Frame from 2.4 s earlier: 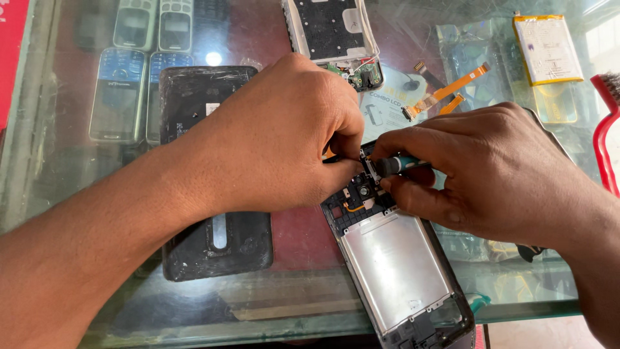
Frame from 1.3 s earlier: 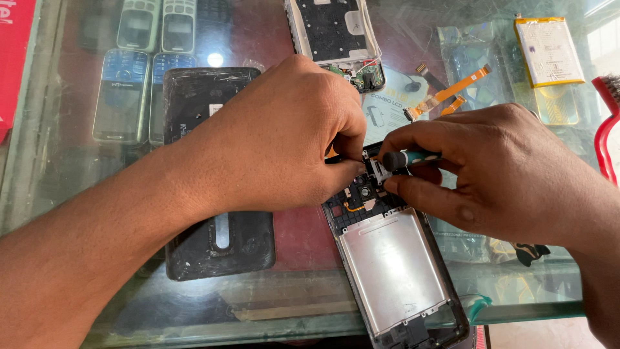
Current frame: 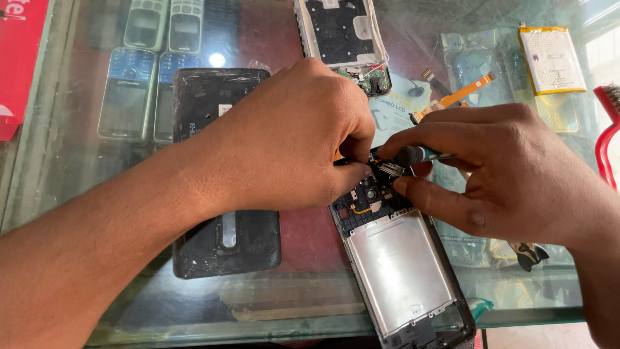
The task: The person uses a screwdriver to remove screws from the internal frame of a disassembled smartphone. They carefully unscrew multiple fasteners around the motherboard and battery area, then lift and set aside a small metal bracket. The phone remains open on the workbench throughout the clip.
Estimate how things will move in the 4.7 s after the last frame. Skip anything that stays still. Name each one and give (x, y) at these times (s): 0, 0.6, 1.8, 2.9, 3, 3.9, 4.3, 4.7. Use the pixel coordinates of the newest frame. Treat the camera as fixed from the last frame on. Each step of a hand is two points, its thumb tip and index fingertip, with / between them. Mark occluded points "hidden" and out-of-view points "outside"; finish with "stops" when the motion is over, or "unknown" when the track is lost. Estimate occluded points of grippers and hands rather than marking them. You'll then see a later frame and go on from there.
green precision screwdriver with black cap: (431, 154) (438, 162) (434, 153) (442, 153) (442, 154) (530, 90) (579, 36) (544, 51)
black phone frame with silver battery bay: (397, 256) (395, 256) (394, 253) (396, 251) (396, 251) (391, 249) (392, 244) (390, 251)
left hand: (350, 168)/(346, 165) (345, 166)/(341, 164) (354, 170)/(347, 162) (357, 172)/(352, 160) (357, 171)/(352, 159) (357, 170)/(353, 160) (379, 163)/(389, 152) (371, 143)/(382, 136)
right hand: (407, 190)/(393, 152) (432, 182)/(398, 151) (420, 182)/(395, 160) (412, 175)/(407, 156) (412, 176)/(403, 157) (473, 88)/(459, 83) (542, 46)/(496, 53) (514, 57)/(477, 65)

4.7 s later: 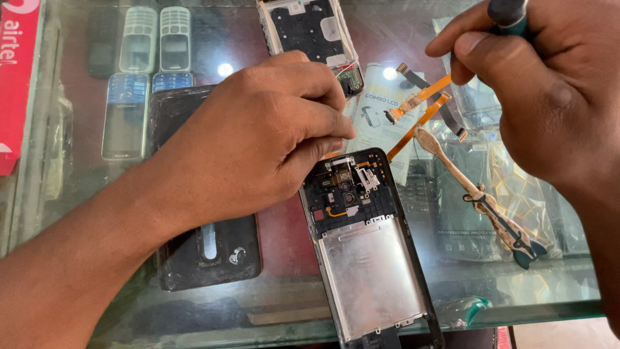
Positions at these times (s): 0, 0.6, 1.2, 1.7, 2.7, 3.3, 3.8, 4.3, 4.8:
green precision screwdriver with black cap: (513, 26) (524, 27) (507, 28) hidden hidden (496, 66) (489, 81) (511, 83) (501, 86)
black phone frame with silver battery bay: (368, 256) (368, 257) (348, 262) outside stops
left hand: (340, 146)/(351, 137) (293, 185)/(326, 189) (306, 179)/(320, 167) (386, 201)/(395, 175) outside outside outside outside outside
right hand: (481, 37)/(446, 50) (481, 44)/(448, 46) (477, 51)/(449, 61) (450, 48)/(439, 58) unknown

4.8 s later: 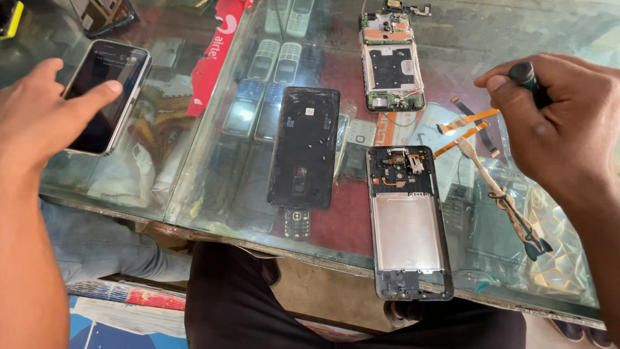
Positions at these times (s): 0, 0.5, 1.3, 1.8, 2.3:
green precision screwdriver with black cap: (534, 88) (532, 95) (601, 99) (554, 130) (532, 124)
working smartphone in clear case: (105, 97) (113, 95) (236, 104) (230, 110) (230, 110)
black phone frame with silver battery bay: (408, 220) (408, 220) (408, 220) (408, 220) (414, 182)
left hand: (109, 93)/(59, 72) (144, 102)/(86, 88) (279, 128)/(248, 84) (440, 163)/(444, 137) (410, 172)/(410, 161)
right hand: (501, 75)/(493, 82) (502, 78)/(500, 96) (534, 80)/(517, 86) (576, 93)/(550, 127) (504, 148)/(505, 130)

